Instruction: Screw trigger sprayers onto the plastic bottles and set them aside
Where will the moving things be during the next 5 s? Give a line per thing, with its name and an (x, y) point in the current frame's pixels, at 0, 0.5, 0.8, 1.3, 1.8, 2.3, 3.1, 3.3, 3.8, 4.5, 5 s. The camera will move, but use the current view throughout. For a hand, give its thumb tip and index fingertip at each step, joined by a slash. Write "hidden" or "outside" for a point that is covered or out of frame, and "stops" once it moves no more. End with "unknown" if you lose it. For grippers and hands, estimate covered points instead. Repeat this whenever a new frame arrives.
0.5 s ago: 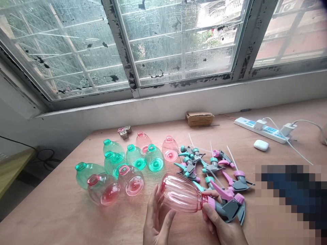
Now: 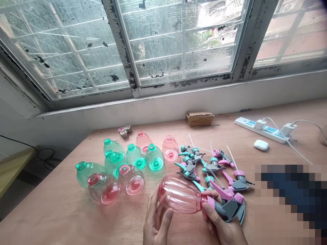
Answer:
left hand: (168, 205)/(159, 186) (168, 206)/(159, 193) (171, 206)/(159, 189) (170, 205)/(163, 188) (171, 206)/(162, 188) (171, 208)/(156, 191) (173, 208)/(157, 189) (171, 206)/(153, 188) (169, 206)/(160, 188) (170, 207)/(159, 192) (167, 207)/(155, 189)
right hand: (202, 200)/(202, 195) (203, 200)/(204, 194) (202, 200)/(203, 194) (204, 199)/(205, 193) (203, 200)/(204, 193) (202, 199)/(202, 197) (197, 205)/(199, 201) (198, 203)/(200, 205) (201, 203)/(204, 206) (202, 201)/(207, 209) (201, 200)/(207, 209)

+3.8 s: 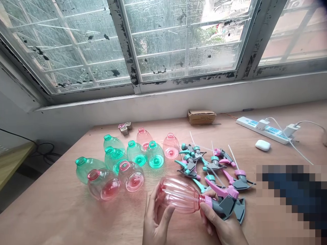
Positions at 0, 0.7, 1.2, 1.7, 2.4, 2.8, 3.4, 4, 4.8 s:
left hand: (169, 203)/(160, 185) (170, 204)/(159, 189) (167, 204)/(155, 185) (164, 203)/(154, 186) (168, 207)/(160, 186) (165, 207)/(157, 189) (168, 207)/(161, 186) (176, 211)/(160, 187) (175, 211)/(159, 185)
right hand: (201, 200)/(204, 203) (203, 199)/(207, 206) (201, 198)/(207, 207) (203, 198)/(209, 208) (203, 198)/(211, 212) (204, 199)/(211, 212) (205, 198)/(209, 211) (204, 198)/(208, 214) (202, 200)/(207, 215)

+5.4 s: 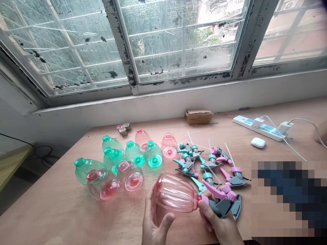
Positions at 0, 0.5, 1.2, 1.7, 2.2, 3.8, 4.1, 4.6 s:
pink translucent bottle: (176, 193) (178, 191) (177, 196) (171, 207) (174, 203) (174, 210) (178, 213) (209, 128)
pink and grey trigger sprayer: (220, 203) (222, 204) (221, 205) (216, 211) (219, 207) (215, 198) (219, 203) (219, 108)
left hand: (171, 209)/(158, 183) (173, 205)/(159, 184) (174, 209)/(159, 181) (154, 216)/(154, 187) (171, 214)/(156, 185) (163, 211)/(158, 188) (159, 218)/(161, 185) (177, 201)/(177, 191)
right hand: (197, 200)/(203, 212) (198, 198)/(203, 209) (197, 201)/(208, 224) (194, 211)/(193, 211) (196, 205)/(210, 229) (203, 197)/(192, 198) (211, 210)/(205, 208) (216, 112)/(216, 117)

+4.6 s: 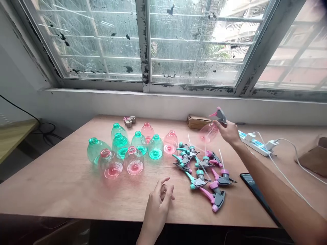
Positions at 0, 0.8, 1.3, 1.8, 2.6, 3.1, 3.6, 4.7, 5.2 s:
green translucent bottle: (156, 148) (156, 148) (156, 148) (156, 148) (164, 182) (180, 185) (179, 184) (174, 184) (175, 183)
teal and grey trigger sprayer: (198, 181) (198, 181) (198, 181) (198, 181) hidden hidden (227, 184) (210, 191) (209, 190)
left hand: (173, 184)/(173, 179) (170, 185)/(175, 183) (145, 162)/(136, 151) (165, 146)/(159, 136) (173, 185)/(153, 170) (170, 194)/(179, 178) (171, 195)/(179, 177) unknown
right hand: (216, 120)/(215, 124) (210, 130)/(212, 128) (210, 186)/(211, 179) (196, 195)/(199, 180) unknown

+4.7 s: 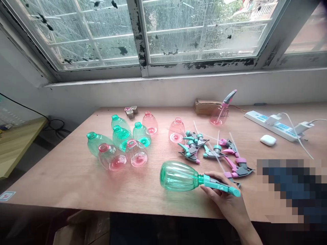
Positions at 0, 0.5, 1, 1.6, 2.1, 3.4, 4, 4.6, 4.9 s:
green translucent bottle: (179, 177) (180, 176) (176, 178) (180, 177) (184, 174) stops
teal and grey trigger sprayer: (221, 185) (220, 184) (229, 189) (219, 184) (226, 187) (232, 192) stops
right hand: (201, 183)/(203, 176) (202, 183)/(203, 177) (203, 183)/(202, 177) (201, 186)/(202, 181) (202, 185)/(205, 181) (206, 185)/(208, 186) (205, 186)/(209, 190) (206, 185)/(211, 183) (204, 186)/(208, 184)

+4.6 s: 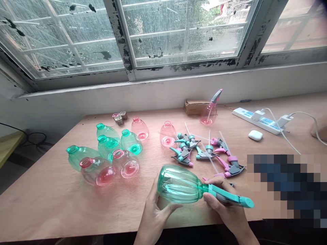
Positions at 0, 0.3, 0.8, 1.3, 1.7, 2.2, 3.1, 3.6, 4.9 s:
left hand: (182, 199)/(168, 171) (175, 197)/(171, 175) (177, 204)/(168, 172) (180, 204)/(163, 170) (182, 206)/(162, 170) (182, 203)/(164, 169) (181, 202)/(167, 170) (181, 202)/(167, 170) (177, 199)/(165, 169)

